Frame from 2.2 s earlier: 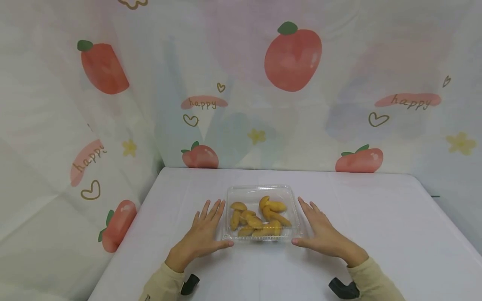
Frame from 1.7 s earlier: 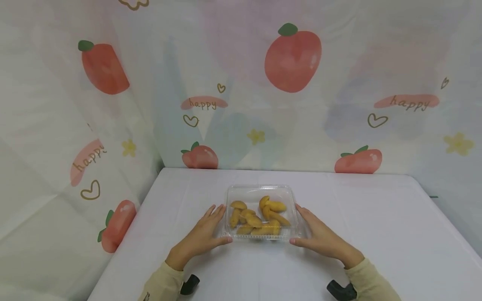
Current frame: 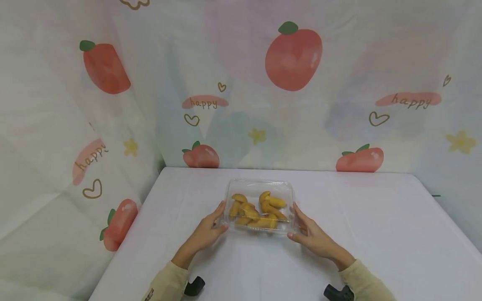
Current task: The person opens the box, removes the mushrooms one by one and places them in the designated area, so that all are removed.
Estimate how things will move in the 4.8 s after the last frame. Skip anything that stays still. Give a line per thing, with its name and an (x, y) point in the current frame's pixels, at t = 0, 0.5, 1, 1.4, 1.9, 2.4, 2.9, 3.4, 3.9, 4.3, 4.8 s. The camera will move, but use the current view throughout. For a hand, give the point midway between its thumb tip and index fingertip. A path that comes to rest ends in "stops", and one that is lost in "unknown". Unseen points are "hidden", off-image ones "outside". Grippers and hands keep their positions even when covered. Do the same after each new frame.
clear plastic clamshell box: (259, 208) (260, 207) (259, 207) (259, 207) (259, 207) (259, 208) (259, 210) (260, 215) (262, 224) (262, 225) (261, 220)
yellow mushroom: (273, 212) (273, 211) (273, 212) (273, 210) (274, 210) (273, 211) (273, 213) (274, 219) (277, 230) stops
yellow mushroom: (273, 201) (273, 200) (272, 199) (273, 199) (272, 199) (272, 200) (272, 201) (272, 206) (273, 216) (274, 219) (274, 219)
left hand: (235, 212) (236, 213) (235, 212) (235, 212) (236, 213) (235, 214) (235, 216) (233, 217) (232, 217) (229, 207) (230, 194)
right hand: (298, 217) (297, 217) (297, 216) (297, 214) (299, 212) (300, 213) (301, 214) (304, 214) (308, 213) (311, 205) (308, 194)

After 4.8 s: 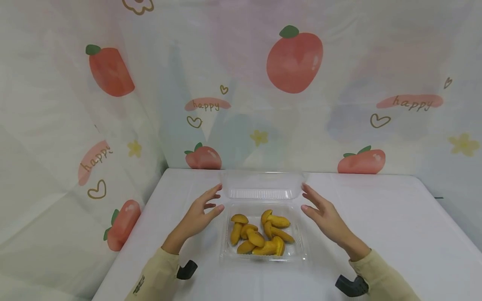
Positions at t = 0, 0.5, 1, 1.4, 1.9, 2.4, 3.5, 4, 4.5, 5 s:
left hand: (232, 195) (234, 188) (236, 184) (238, 186) (239, 191) (239, 192) (231, 196) (236, 208) (237, 219) (237, 223)
right hand: (309, 195) (307, 188) (303, 184) (301, 186) (297, 189) (297, 191) (307, 194) (305, 197) (295, 207) (286, 217)

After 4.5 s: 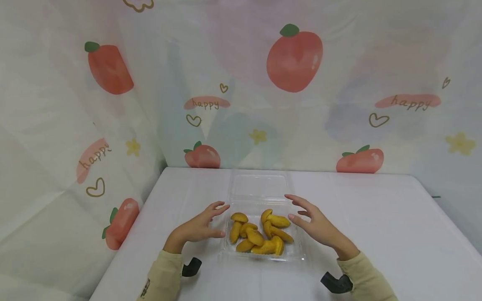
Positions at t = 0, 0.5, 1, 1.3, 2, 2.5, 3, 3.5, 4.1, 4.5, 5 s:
yellow mushroom: (278, 232) (278, 232) (274, 230) (274, 230) (275, 229) (280, 218) (289, 209) (297, 203) (311, 197) (316, 197) (318, 203)
right hand: (294, 206) (285, 216) (281, 224) (279, 227) (281, 225) (286, 212) (298, 205) (305, 199) (319, 193) (324, 192) (325, 197)

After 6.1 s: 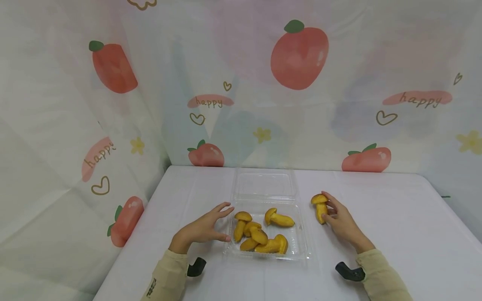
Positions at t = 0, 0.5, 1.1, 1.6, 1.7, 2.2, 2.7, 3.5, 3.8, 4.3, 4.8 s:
right hand: (330, 203) (330, 204) (329, 203) (332, 201) (332, 200) (326, 198) (314, 200) (295, 209) (290, 212) (284, 213) (282, 219)

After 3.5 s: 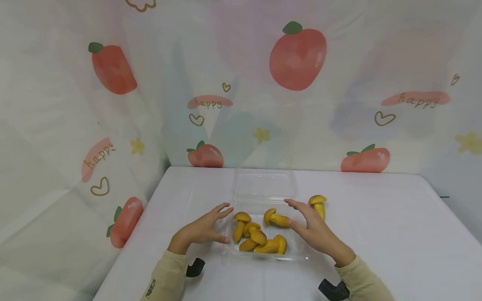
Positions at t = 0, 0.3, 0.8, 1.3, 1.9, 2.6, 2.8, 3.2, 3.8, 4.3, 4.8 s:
yellow mushroom: (277, 219) (277, 219) (277, 219) (277, 219) (276, 221) (281, 209) (287, 208) (295, 205) (313, 196) (324, 192) (330, 192)
right hand: (294, 210) (289, 212) (283, 213) (281, 220) (282, 223) (287, 209) (292, 203) (301, 200) (320, 191) (332, 188) (338, 187)

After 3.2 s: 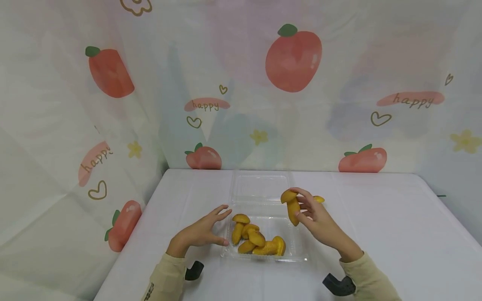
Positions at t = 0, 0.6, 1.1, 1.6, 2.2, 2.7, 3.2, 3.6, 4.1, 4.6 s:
yellow mushroom: (292, 206) (311, 197) (321, 193) (327, 193) (335, 194) (338, 203) (336, 208) stops
right hand: (299, 200) (318, 192) (329, 188) (336, 188) (344, 188) (347, 198) (346, 203) (345, 203) (345, 204) (349, 200)

